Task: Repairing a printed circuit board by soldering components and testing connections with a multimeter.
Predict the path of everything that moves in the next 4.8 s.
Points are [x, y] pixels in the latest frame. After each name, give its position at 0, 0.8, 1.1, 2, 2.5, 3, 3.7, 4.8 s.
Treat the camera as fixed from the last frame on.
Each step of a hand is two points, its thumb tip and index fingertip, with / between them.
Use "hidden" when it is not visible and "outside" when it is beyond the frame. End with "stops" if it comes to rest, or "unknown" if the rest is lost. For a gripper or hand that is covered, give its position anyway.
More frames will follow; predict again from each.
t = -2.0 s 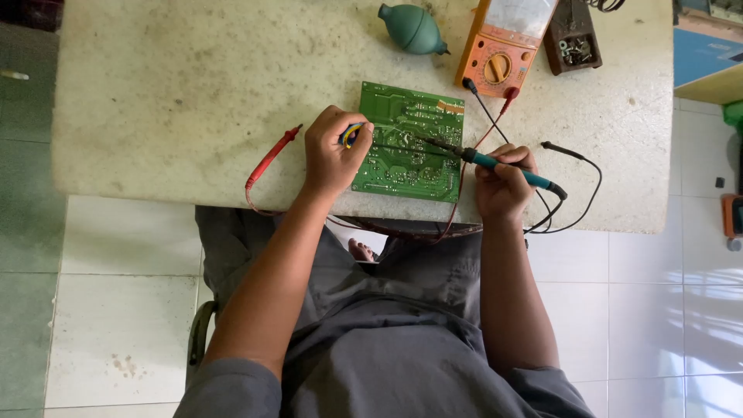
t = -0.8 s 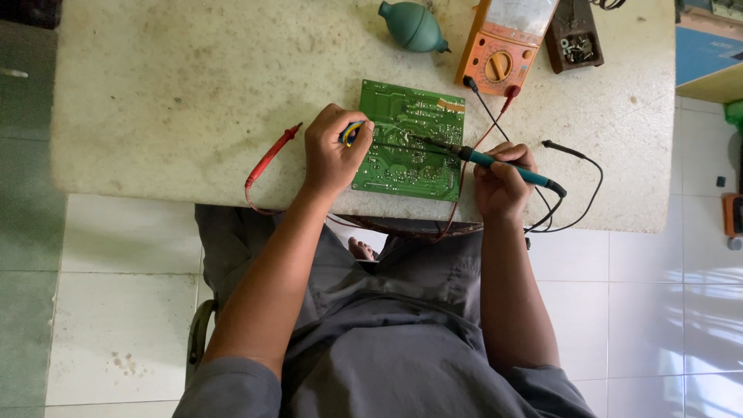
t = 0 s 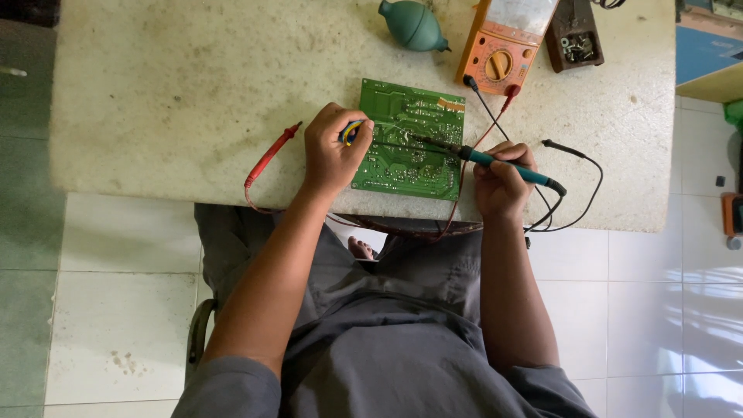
right hand: [491, 167]/[501, 163] [492, 167]/[502, 163] [501, 167]/[508, 162] [505, 162]/[514, 156] [507, 161]/[516, 156] [503, 162]/[511, 157] [497, 162]/[504, 161] [494, 159]/[504, 159]

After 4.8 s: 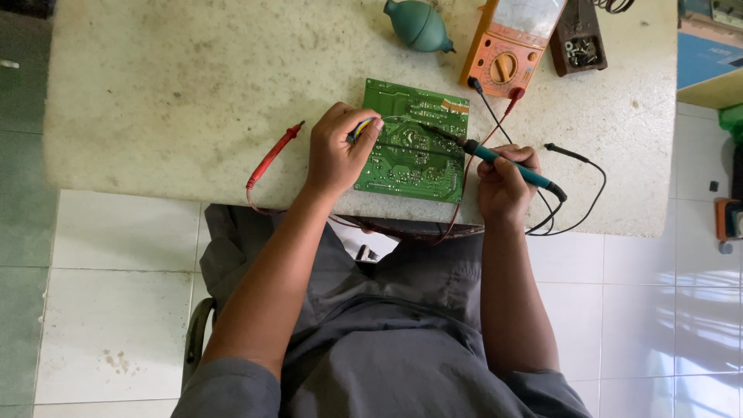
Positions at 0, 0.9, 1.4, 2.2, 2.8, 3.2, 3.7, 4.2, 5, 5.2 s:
blue and yellow solder spool: [358, 131] [357, 131] [355, 135] [353, 136] [354, 136] [355, 136] [355, 136] [354, 136] [347, 122] [339, 96]
left hand: [380, 120]/[379, 119] [379, 119]/[380, 119] [379, 126]/[379, 128] [379, 127]/[376, 130] [380, 125]/[378, 129] [380, 128]/[377, 129] [380, 127]/[377, 130] [379, 127]/[377, 129] [366, 108]/[365, 105] [358, 80]/[347, 74]
right hand: [497, 162]/[507, 163] [497, 162]/[508, 162] [513, 177]/[520, 174] [509, 178]/[517, 173] [505, 178]/[513, 173] [504, 178]/[512, 173] [503, 177]/[511, 173] [502, 177]/[511, 173] [509, 176]/[515, 171] [509, 175]/[511, 172]

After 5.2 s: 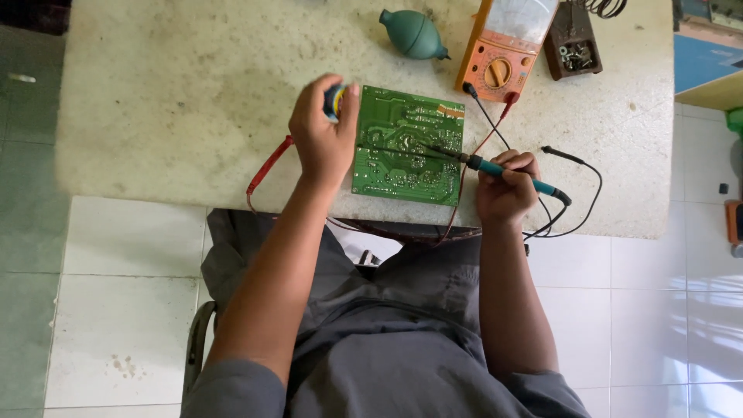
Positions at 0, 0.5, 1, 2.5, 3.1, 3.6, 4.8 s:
teal soldering iron: [495, 170] [496, 171] [495, 171] [625, 204] [666, 78] [641, 31] [619, 38]
blue and yellow solder spool: [334, 102] [322, 81] [312, 64] stops
red multimeter probe: [271, 160] [271, 160] [271, 160] [271, 160] [271, 160] [271, 160] [262, 146]
left hand: [353, 87]/[342, 82] [305, 67]/[308, 50] [361, 126]/[354, 107] [335, 201]/[336, 203] [339, 204]/[336, 203] [338, 201]/[335, 205] [315, 168]/[259, 144]
right hand: [505, 178]/[507, 175] [506, 177]/[507, 174] [505, 180]/[511, 174] [628, 207]/[634, 206] [665, 92]/[685, 87] [638, 35]/[657, 28] [526, 206]/[532, 197]

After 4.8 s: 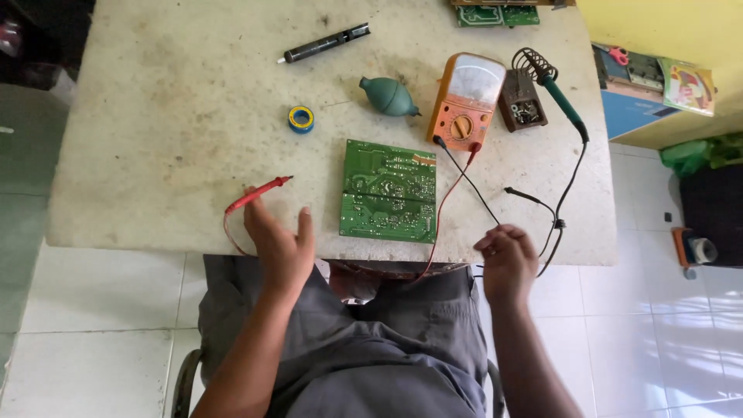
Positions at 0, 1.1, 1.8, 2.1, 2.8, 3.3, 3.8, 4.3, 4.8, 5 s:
red multimeter probe: [258, 193] [282, 211] [280, 209] [285, 192] [349, 136] [343, 131] stops
black multimeter probe: [522, 195] [522, 195] [517, 209] [516, 213] [455, 165] stops
left hand: [305, 210]/[254, 190] [300, 199]/[306, 193] [297, 202]/[302, 192] [302, 187]/[302, 173] [371, 137]/[373, 136] stops
right hand: [497, 239]/[501, 230] [507, 198]/[519, 198] [519, 207]/[518, 204] [529, 213]/[521, 214] [441, 164]/[453, 165] [436, 162]/[448, 160] stops

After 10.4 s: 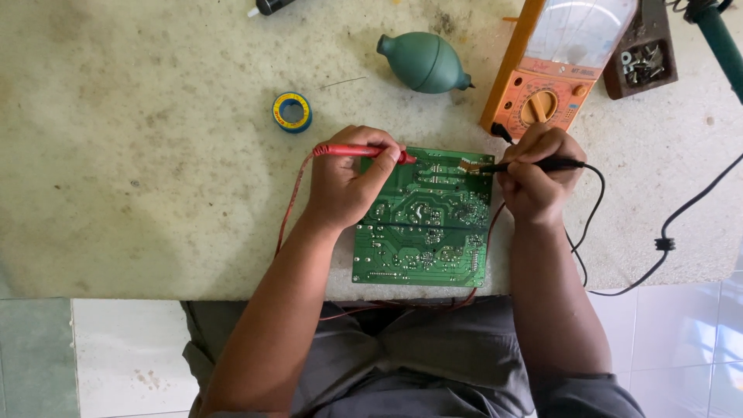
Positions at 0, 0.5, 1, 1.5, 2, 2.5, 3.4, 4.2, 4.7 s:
right hand: [508, 164]/[529, 167] [501, 164]/[520, 167] [494, 165]/[513, 169] [493, 164]/[512, 166] [492, 164]/[512, 166] [492, 162]/[512, 165] [504, 164]/[525, 166] [500, 170]/[520, 173] [499, 170]/[519, 171]

